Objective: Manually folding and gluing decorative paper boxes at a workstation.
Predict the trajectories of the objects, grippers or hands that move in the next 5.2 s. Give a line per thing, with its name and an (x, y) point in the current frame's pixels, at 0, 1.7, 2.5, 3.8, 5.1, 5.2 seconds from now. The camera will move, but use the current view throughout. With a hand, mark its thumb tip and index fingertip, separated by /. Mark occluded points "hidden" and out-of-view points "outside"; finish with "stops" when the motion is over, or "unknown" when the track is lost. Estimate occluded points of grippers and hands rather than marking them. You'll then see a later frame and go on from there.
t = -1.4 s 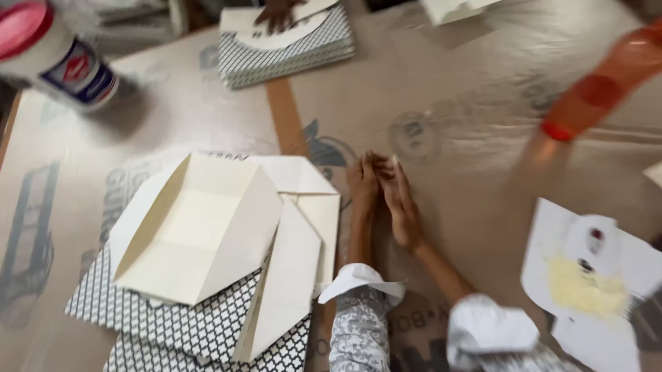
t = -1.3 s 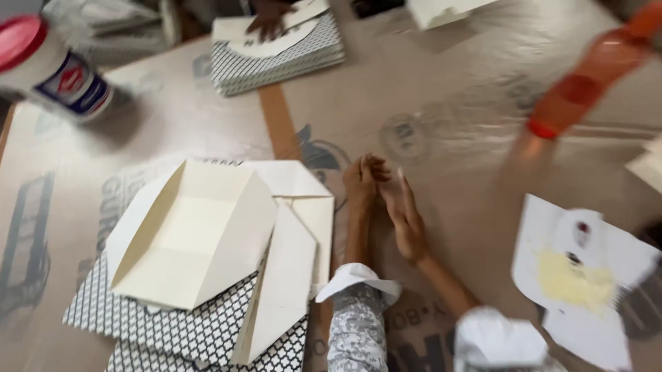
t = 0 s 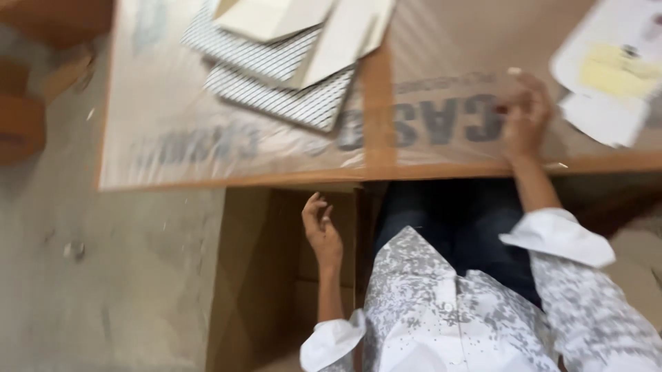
right hand: (516, 88)/(508, 82) (511, 141)/(530, 122) (494, 103)/(504, 92) (501, 123)/(534, 96) (515, 139)/(546, 110) (516, 138)/(545, 109)

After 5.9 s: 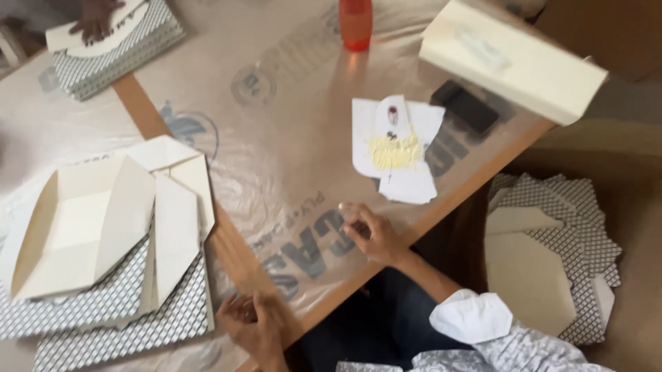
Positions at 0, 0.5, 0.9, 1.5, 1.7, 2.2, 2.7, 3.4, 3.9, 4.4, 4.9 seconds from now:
patterned paper box blank with open cream flaps: (81, 238) (81, 238) (81, 238) (110, 247) (113, 260) (120, 260) (108, 241) (224, 284) (246, 284) (251, 276) (251, 276)
stack of patterned paper box blanks: (157, 295) (157, 295) (148, 299) (161, 321) (141, 353) outside (78, 358) (78, 358) (78, 358) (97, 298) (105, 272)
left hand: (257, 298)/(233, 300) (248, 295)/(236, 294) (193, 266)/(150, 278) (208, 310)/(186, 314) (175, 347)/(153, 353) (184, 292)/(135, 295) (168, 283)/(111, 279) (265, 311)/(238, 307) (273, 338)/(235, 332) unknown
right hand: (347, 233)/(344, 208) (346, 228)/(344, 206) (355, 227)/(350, 209) (355, 225)/(351, 208) (353, 228)/(349, 210) (351, 225)/(347, 208) (367, 228)/(370, 196) (363, 221)/(375, 183) (345, 233)/(348, 193) stops

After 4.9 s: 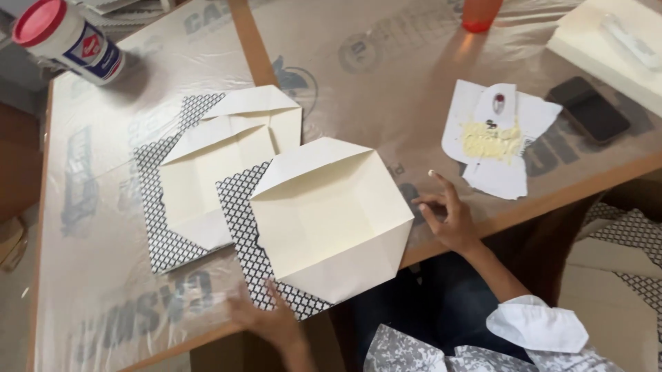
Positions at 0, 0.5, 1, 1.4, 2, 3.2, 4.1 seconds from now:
patterned paper box blank with open cream flaps: (319, 222) (318, 219) (319, 216) (308, 210) (311, 216) (321, 218) (321, 212)
left hand: (269, 279)/(242, 283) (372, 268)/(341, 249) (324, 284)/(311, 279) (354, 275)/(311, 263) (344, 281)/(361, 275) (371, 286)/(385, 281) (368, 279)/(389, 275)
right hand: (421, 207)/(433, 171) (423, 208)/(434, 174) (399, 263)/(400, 199) (385, 256)/(386, 220) (437, 233)/(444, 207) (485, 157)/(496, 136) (530, 179)/(509, 165)

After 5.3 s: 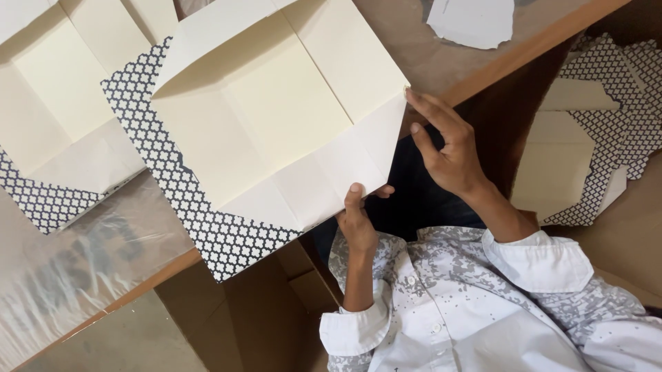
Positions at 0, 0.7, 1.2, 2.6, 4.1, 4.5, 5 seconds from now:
patterned paper box blank with open cream flaps: (264, 119) (257, 124) (256, 124) (273, 123) (285, 125) (240, 100) (288, 179)
left hand: (356, 183)/(371, 176) (350, 182)/(365, 174) (351, 182)/(372, 178) (385, 192)/(419, 180) (347, 154)/(348, 159) (370, 185)/(367, 193) (355, 149)/(358, 137)
right hand: (412, 127)/(408, 92) (406, 170)/(389, 154) (420, 117)/(406, 86) (473, 64)/(482, 22) (526, 76)/(495, 46) (520, 190)/(559, 103) (452, 160)/(469, 87)

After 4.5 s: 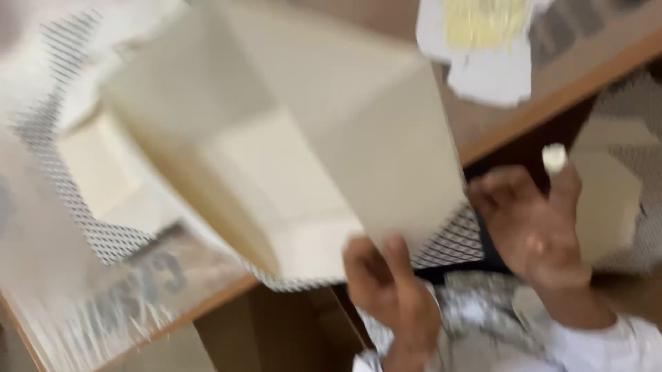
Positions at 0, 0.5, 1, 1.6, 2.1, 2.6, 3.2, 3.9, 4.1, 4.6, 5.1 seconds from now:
patterned paper box blank with open cream flaps: (290, 165) (326, 219) (323, 208) (324, 216) (333, 209) (335, 202) (335, 208) (335, 211) (341, 204) (345, 208) (332, 223)
left hand: (393, 235)/(391, 243) (382, 203)/(385, 192) (392, 200)/(393, 199) (378, 197)/(386, 190) (398, 201)/(406, 199) (402, 202)/(408, 210) (397, 212)/(407, 222) (395, 210)/(404, 222) (411, 219)/(415, 213) (418, 221)/(411, 236) (388, 214)/(389, 207)
right hand: (529, 245)/(553, 171) (471, 214)/(483, 150) (463, 196)/(476, 136) (449, 212)/(451, 159) (449, 196)/(472, 145) (463, 199)/(501, 145) (515, 187)/(554, 129) (442, 215)/(457, 166) (435, 212)/(472, 157) (446, 207)/(477, 157) (471, 210)/(507, 162)

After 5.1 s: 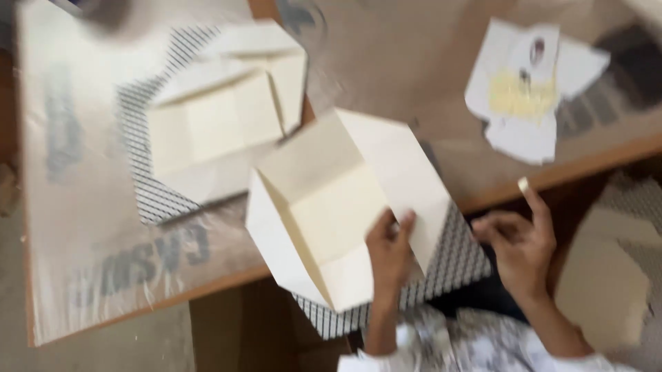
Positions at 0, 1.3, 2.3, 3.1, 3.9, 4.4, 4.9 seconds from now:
patterned paper box blank with open cream flaps: (350, 222) (335, 213) (325, 217) (333, 207) (331, 194) stops
left hand: (410, 213)/(409, 210) (390, 206)/(396, 212) (386, 211)/(393, 209) (374, 184)/(379, 188) (266, 302)/(271, 300) (316, 305)/(325, 308) (335, 280)/(358, 267)
right hand: (485, 225)/(524, 186) (435, 253)/(427, 238) (437, 283)/(417, 276) (445, 278)/(444, 257) unknown

